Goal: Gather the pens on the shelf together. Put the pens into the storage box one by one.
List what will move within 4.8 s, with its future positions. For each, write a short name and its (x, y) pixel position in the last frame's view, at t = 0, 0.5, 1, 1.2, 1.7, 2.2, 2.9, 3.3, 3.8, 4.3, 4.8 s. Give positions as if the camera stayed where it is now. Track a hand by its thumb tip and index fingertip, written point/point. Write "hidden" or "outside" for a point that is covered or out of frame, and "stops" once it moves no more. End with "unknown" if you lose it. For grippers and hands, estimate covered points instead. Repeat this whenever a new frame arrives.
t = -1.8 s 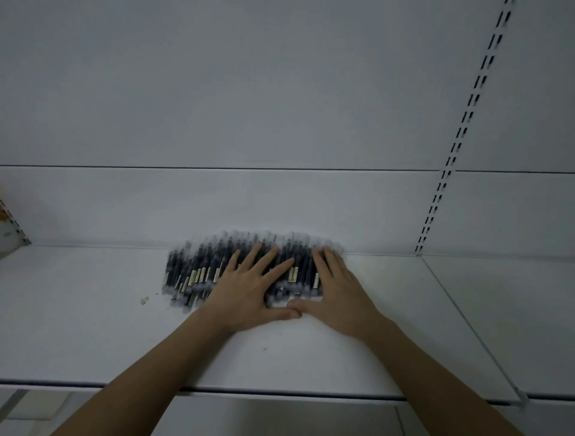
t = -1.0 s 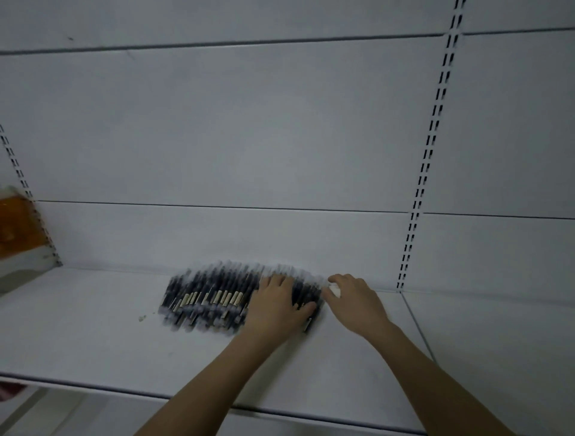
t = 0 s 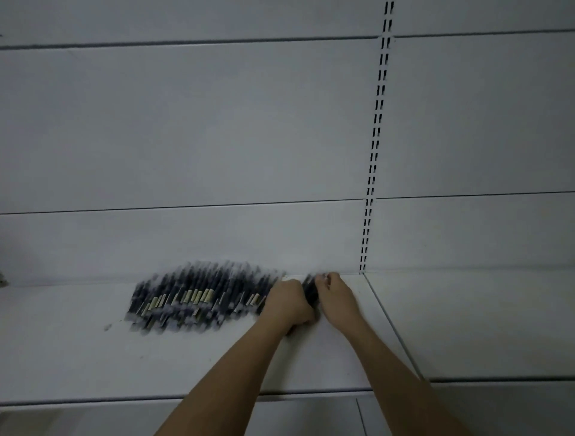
bunch of black pens: (308, 293) (285, 265) (296, 282) (344, 280) outside outside outside outside outside outside outside
left hand: (310, 314)/(300, 306) (305, 295)/(291, 267) (309, 305)/(299, 286) (362, 301)/(348, 279) outside outside outside outside outside outside outside
right hand: (317, 275)/(320, 287) (260, 265)/(279, 223) (302, 266)/(328, 231) (401, 260)/(401, 247) outside outside outside outside outside outside outside

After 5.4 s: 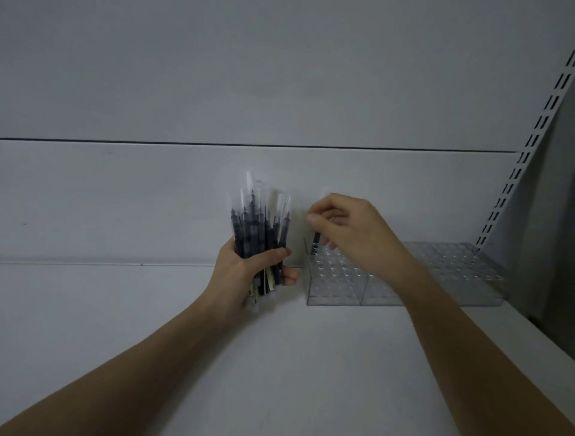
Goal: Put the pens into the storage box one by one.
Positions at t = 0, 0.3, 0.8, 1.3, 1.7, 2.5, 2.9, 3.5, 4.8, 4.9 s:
bunch of black pens: (259, 241) (264, 243) (265, 245) (267, 249) (267, 249) (283, 219) (293, 227) (277, 223) (281, 228) (285, 228)
black pen with clear cap: hidden (291, 228) (305, 226) (340, 208) (332, 222) (335, 226) stops
black pen with clear cap: hidden hidden hidden hidden hidden hidden (331, 205) (352, 196) (352, 227) (352, 227)
left hand: (286, 253)/(282, 244) (291, 256)/(289, 242) (292, 258)/(285, 246) (291, 261)/(286, 250) (291, 259)/(287, 250) (313, 222)/(304, 212) (324, 235)/(320, 221) (307, 229)/(300, 222) (307, 233)/(308, 228) (312, 236)/(316, 232)
right hand: (308, 218)/(307, 216) (290, 216)/(294, 197) (305, 202)/(313, 182) (345, 186)/(350, 165) (338, 201)/(337, 183) (332, 169)/(330, 156) (330, 193)/(344, 168) (360, 178)/(383, 147) (350, 194)/(352, 172) (341, 193)/(342, 175)

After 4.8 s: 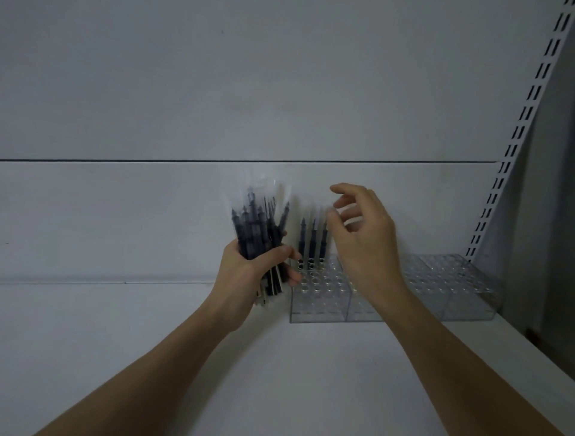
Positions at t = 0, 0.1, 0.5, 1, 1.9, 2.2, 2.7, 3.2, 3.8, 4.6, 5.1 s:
bunch of black pens: (260, 243) (263, 244) (272, 245) (265, 245) (258, 244) (257, 243) (260, 241) (259, 244) (255, 240) stops
black pen with clear cap: hidden hidden (300, 227) (308, 217) (343, 218) (335, 237) stops
black pen with clear cap: hidden hidden hidden hidden hidden hidden hidden (301, 221) (318, 217) (366, 204) (355, 218)
left hand: (286, 248)/(288, 243) (291, 251)/(295, 246) (299, 257)/(302, 251) (295, 251)/(294, 245) (285, 254)/(280, 244) (284, 253)/(279, 242) (289, 245)/(302, 248) (290, 247)/(301, 242) (285, 246)/(281, 242) (280, 247)/(278, 237) (290, 245)/(286, 229)
right hand: (329, 208)/(330, 186) (318, 207)/(319, 188) (296, 219)/(312, 194) (316, 207)/(329, 180) (346, 205)/(351, 173) (335, 223)/(335, 197) (340, 200)/(340, 186) (305, 213)/(317, 194) (328, 200)/(340, 200) (370, 191)/(380, 161) (357, 206)/(362, 179)

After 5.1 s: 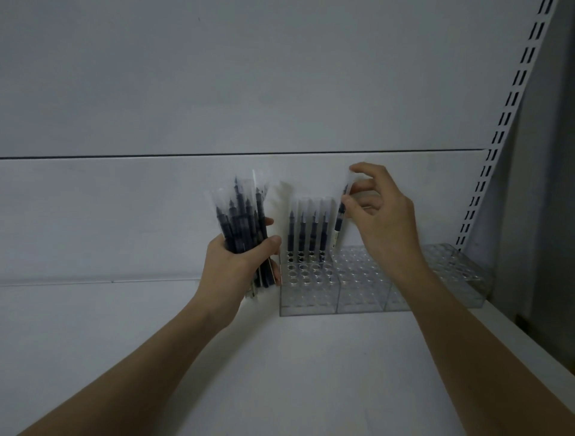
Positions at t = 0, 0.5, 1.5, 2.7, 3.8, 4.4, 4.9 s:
bunch of black pens: (244, 234) (254, 238) (274, 231) (258, 226) (278, 235) (232, 226) (246, 227)
black pen with clear cap: (342, 209) (333, 230) hidden (347, 231) stops
black pen with clear cap: hidden hidden (309, 191) (346, 232) (353, 230) stops
black pen with clear cap: hidden hidden hidden hidden (422, 202) (407, 211) (383, 230)
left hand: (277, 238)/(273, 222) (284, 244)/(283, 235) (304, 241)/(308, 239) (285, 215)/(297, 215) (307, 223)/(306, 216) (249, 211)/(255, 211) (266, 213)/(270, 205)
right hand: (344, 197)/(349, 169) (338, 202)/(336, 186) (301, 186)/(324, 160) (343, 218)/(345, 198) (374, 177)/(383, 162) (364, 198)/(379, 191) (351, 223)/(365, 220)

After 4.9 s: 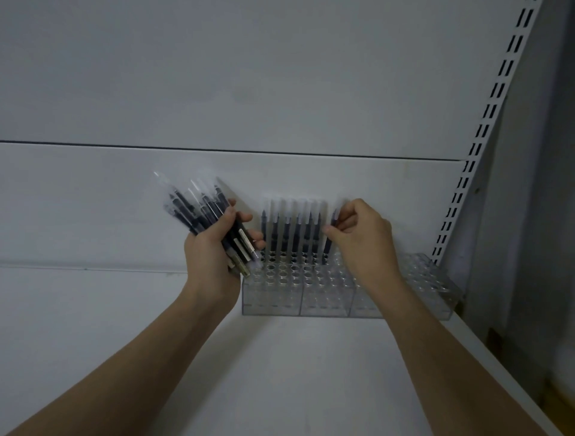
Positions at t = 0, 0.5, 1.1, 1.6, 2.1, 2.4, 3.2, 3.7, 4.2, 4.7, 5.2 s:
bunch of black pens: (212, 223) (228, 225) (269, 241) (270, 242) (262, 236) (260, 237) (270, 242) (275, 245) (277, 247) (275, 246) (322, 279)
black pen with clear cap: hidden hidden (299, 236) (309, 228) (364, 200) (353, 216) (341, 237) stops
black pen with clear cap: hidden hidden hidden hidden hidden hidden hidden (296, 249) (310, 237) (371, 203) (365, 214)
left hand: (234, 211)/(238, 203) (251, 212)/(267, 210) (296, 232)/(309, 238) (300, 239)/(309, 242) (288, 230)/(297, 225) (286, 229)/(295, 223) (298, 233)/(307, 235) (304, 240)/(315, 237) (308, 245)/(312, 240) (304, 244)/(306, 240) (349, 300)/(348, 302)
right hand: (324, 227)/(338, 224) (329, 200)/(345, 199) (303, 204)/(302, 204) (316, 198)/(314, 192) (371, 181)/(378, 172) (355, 195)/(361, 188) (342, 214)/(353, 207) (301, 206)/(296, 219) (319, 196)/(313, 202) (387, 179)/(385, 174) (365, 195)/(366, 191)

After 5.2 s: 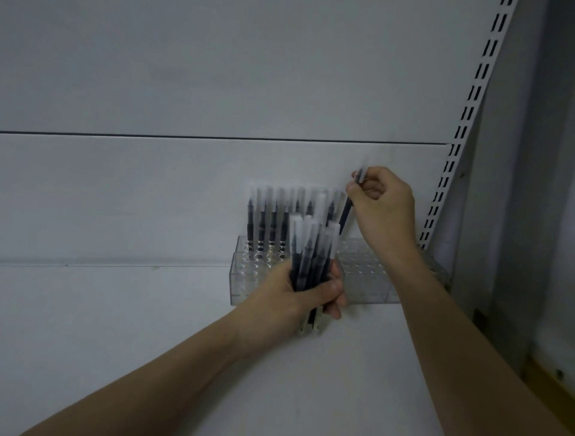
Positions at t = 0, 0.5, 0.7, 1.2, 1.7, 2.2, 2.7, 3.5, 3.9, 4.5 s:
bunch of black pens: (310, 265) (298, 245) (282, 229) (273, 230) (271, 232) (271, 237) (269, 237) (279, 238) (287, 243) (282, 246)
black pen with clear cap: (351, 198) (342, 212) (340, 221) (339, 226) (339, 226) (339, 226) (339, 226) (339, 226) (339, 226) hidden
black pen with clear cap: hidden hidden hidden hidden (294, 239) (316, 211) (359, 190) (350, 225) (349, 226) hidden
left hand: (337, 285)/(336, 286) (325, 251)/(309, 272) (308, 235)/(304, 258) (298, 226)/(310, 241) (295, 226)/(308, 219) (297, 232)/(309, 221) (294, 230)/(300, 224) (306, 237)/(314, 221) (314, 242)/(321, 242) (311, 241)/(323, 230)
right hand: (352, 181)/(352, 176) (338, 197)/(342, 202) (335, 212)/(343, 208) (340, 169)/(348, 181) (285, 207)/(291, 194) (319, 181)/(324, 173) (366, 164)/(373, 156) (350, 216)/(351, 211) (347, 175)/(353, 165) (321, 201)/(323, 186)

